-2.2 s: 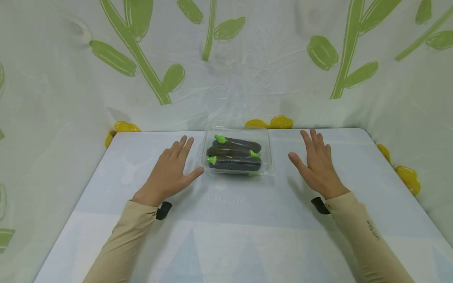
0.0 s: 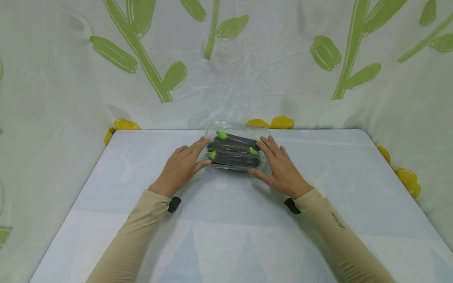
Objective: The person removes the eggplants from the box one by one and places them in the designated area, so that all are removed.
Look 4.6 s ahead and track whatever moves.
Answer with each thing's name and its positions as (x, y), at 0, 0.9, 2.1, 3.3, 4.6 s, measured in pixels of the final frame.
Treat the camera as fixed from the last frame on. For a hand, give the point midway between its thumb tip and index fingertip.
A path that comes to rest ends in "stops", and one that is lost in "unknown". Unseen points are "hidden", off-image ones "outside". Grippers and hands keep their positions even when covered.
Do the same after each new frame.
right hand: (253, 157) (256, 156) (255, 159) (260, 160) (266, 157)

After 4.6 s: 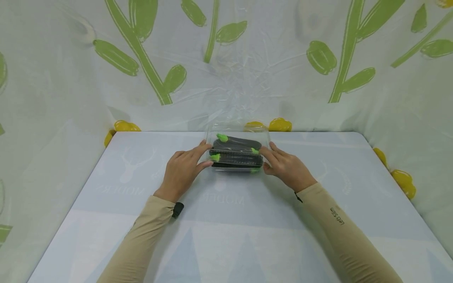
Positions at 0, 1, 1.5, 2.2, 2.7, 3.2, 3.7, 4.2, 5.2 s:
clear plastic clamshell box: (237, 149) (239, 146) (240, 142) (240, 137) (240, 134) stops
left hand: (209, 156) (205, 130) (205, 113) (208, 113) (209, 121) (209, 123) (203, 135) (207, 151) (210, 160)
right hand: (264, 158) (272, 133) (279, 112) (272, 115) (266, 126) (270, 128) (279, 123) (274, 129) (242, 137)

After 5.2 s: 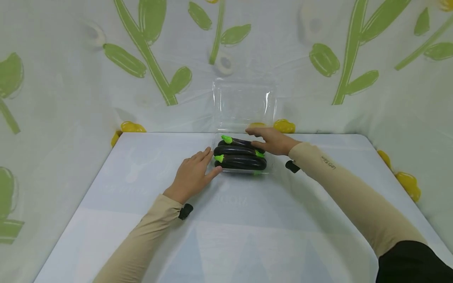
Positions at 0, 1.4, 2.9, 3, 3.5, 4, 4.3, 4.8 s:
dark purple eggplant with green stem: (243, 143) (244, 142) (301, 139) (301, 141) (296, 145) stops
right hand: (246, 138) (245, 143) (303, 141) (305, 143) (300, 146) stops

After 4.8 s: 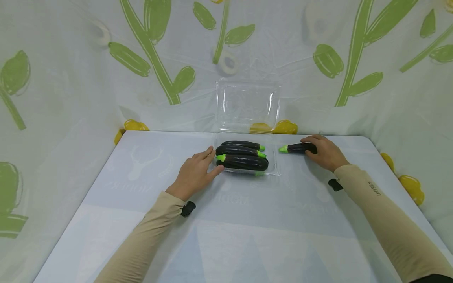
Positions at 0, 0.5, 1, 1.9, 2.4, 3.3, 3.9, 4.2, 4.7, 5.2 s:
right hand: (304, 148) (302, 150) (301, 151) (301, 147) (287, 136) (230, 144) (227, 148) (229, 148) (229, 146) (233, 140)

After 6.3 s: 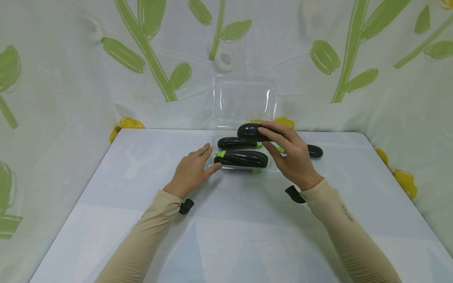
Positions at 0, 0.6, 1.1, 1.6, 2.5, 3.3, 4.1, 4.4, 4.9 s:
dark purple eggplant with green stem: (261, 133) (290, 137) (305, 141) (299, 154) (297, 156) (298, 160) (297, 157) stops
right hand: (260, 137) (288, 141) (304, 148) (296, 158) (293, 158) (293, 160) (294, 158) (294, 154) (288, 150)

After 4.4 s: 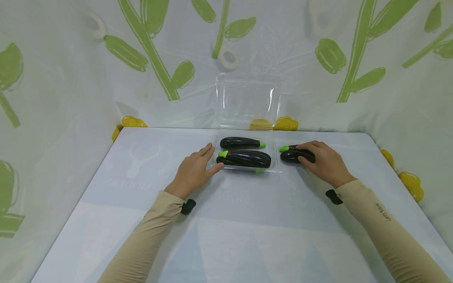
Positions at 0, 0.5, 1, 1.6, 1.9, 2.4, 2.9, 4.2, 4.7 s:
dark purple eggplant with green stem: (245, 156) (245, 156) (245, 156) (244, 156) (243, 155) (244, 156) (244, 155) (271, 144) (289, 144)
right hand: (298, 155) (291, 150) (267, 150) (244, 156) (243, 156) (243, 156) (243, 156) (276, 147) (294, 148)

